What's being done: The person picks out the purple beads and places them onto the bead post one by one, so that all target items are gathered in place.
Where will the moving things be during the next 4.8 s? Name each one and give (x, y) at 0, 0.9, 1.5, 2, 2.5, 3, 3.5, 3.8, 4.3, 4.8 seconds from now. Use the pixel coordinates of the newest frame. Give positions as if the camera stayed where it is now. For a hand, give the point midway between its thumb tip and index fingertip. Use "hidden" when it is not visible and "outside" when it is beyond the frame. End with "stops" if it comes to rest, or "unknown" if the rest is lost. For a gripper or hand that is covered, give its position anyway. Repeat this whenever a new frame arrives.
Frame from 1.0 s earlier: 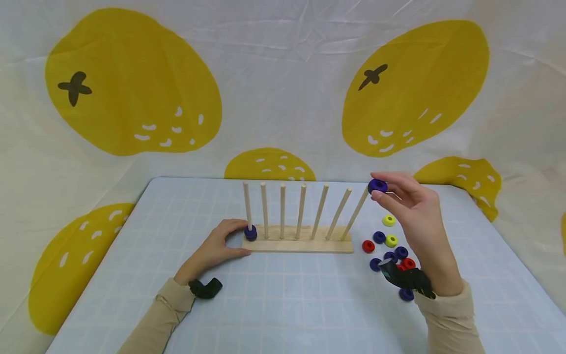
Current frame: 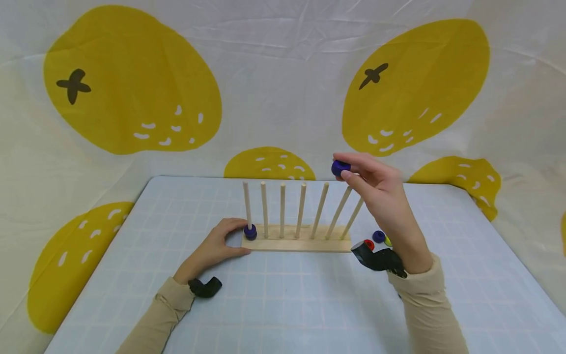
purple bead: (341, 168) (301, 162) (271, 163) (252, 169) (245, 179) (245, 190) (250, 225) stops
right hand: (340, 166) (296, 160) (267, 163) (247, 169) (238, 181) (239, 181) (242, 177) (247, 176) (256, 182) (275, 184)

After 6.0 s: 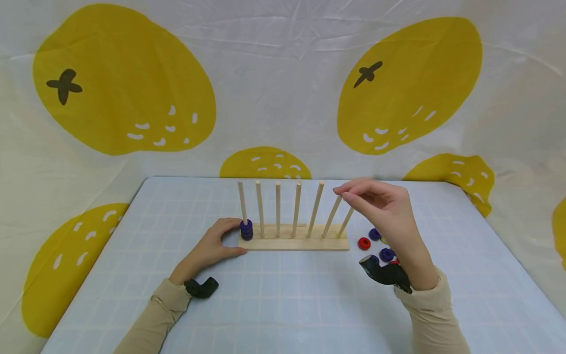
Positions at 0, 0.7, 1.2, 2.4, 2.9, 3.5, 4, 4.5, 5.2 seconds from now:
purple bead: (374, 234) (374, 234) (374, 234) (374, 234) (375, 236) (374, 232) (378, 226) (380, 219) (380, 207)
right hand: (347, 199) (387, 194) (382, 205) (375, 236) (374, 238) (375, 235) (377, 227) (380, 219) (379, 207)

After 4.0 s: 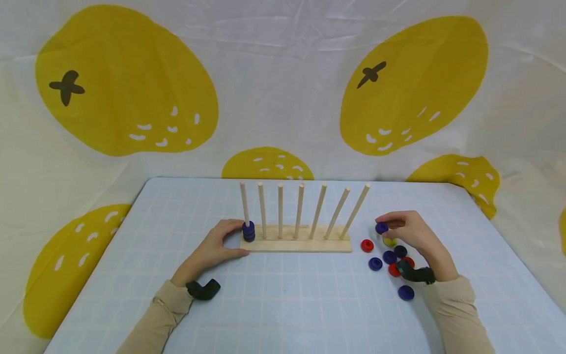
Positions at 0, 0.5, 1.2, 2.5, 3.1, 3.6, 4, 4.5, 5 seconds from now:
purple bead: (382, 228) (385, 221) (385, 209) (385, 197) (372, 180) (356, 164) (337, 154) (310, 146) (280, 147)
right hand: (380, 229) (384, 221) (382, 209) (387, 197) (373, 181) (358, 163) (338, 153) (310, 144) (279, 146)

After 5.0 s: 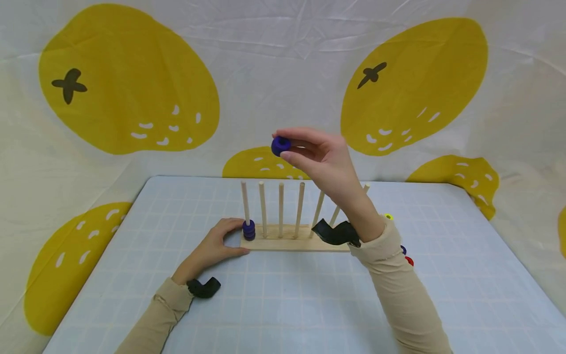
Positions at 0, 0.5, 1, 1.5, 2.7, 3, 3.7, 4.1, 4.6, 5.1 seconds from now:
purple bead: (281, 147) (259, 155) (248, 168) (240, 174) (244, 180) (248, 220) stops
right hand: (279, 145) (256, 153) (243, 168) (236, 174) (238, 180) (238, 179) (253, 184) (267, 197) (289, 209) (317, 213)

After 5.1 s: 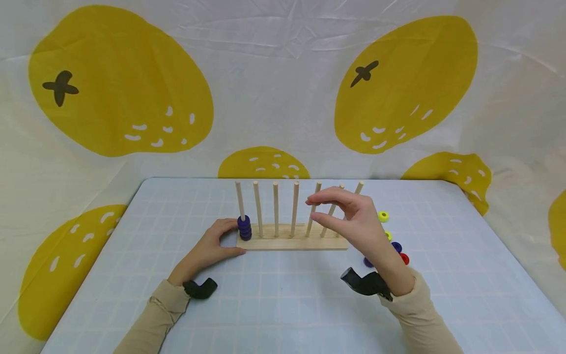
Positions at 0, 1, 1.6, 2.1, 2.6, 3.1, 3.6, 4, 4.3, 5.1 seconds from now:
purple bead: (369, 263) (369, 263) (369, 263) (369, 263) (369, 263) (369, 259) (369, 258) (370, 256) (369, 253) (366, 245)
right hand: (311, 211) (371, 210) (376, 225) (374, 244) (370, 262) (368, 264) (368, 262) (370, 258) (370, 256) (367, 248)

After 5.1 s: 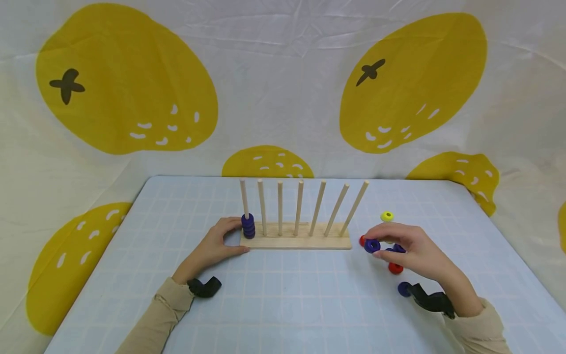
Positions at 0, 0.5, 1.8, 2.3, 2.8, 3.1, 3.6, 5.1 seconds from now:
purple bead: (372, 246) (373, 236) (360, 180) (335, 160) (300, 153) (279, 152) (256, 164) (244, 186)
right hand: (371, 249) (375, 239) (359, 182) (333, 160) (297, 151) (275, 150) (251, 162) (237, 187)

